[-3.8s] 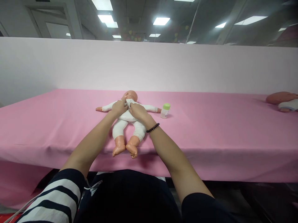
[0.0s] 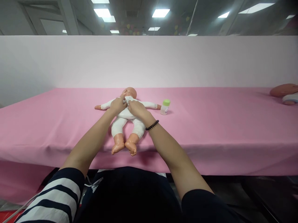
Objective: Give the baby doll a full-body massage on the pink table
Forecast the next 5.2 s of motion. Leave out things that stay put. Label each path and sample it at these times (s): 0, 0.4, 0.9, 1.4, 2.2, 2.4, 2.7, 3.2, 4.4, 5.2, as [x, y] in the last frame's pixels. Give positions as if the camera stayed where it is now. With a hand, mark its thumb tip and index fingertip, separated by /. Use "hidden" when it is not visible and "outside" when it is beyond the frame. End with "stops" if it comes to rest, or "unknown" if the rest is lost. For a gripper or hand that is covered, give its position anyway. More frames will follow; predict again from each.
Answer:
right hand: [130, 104]/[128, 104] [130, 104]/[127, 102] [129, 105]/[128, 102] [129, 105]/[128, 101] [128, 104]/[127, 102] [129, 104]/[127, 102] [129, 105]/[128, 104] [129, 105]/[127, 103] [129, 103]/[128, 103] [134, 102]/[135, 98]

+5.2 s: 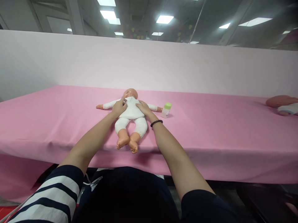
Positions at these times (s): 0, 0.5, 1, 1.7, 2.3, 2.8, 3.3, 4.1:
right hand: [136, 104]/[137, 100] [138, 104]/[138, 100] [141, 103]/[141, 100] [148, 106]/[150, 106] stops

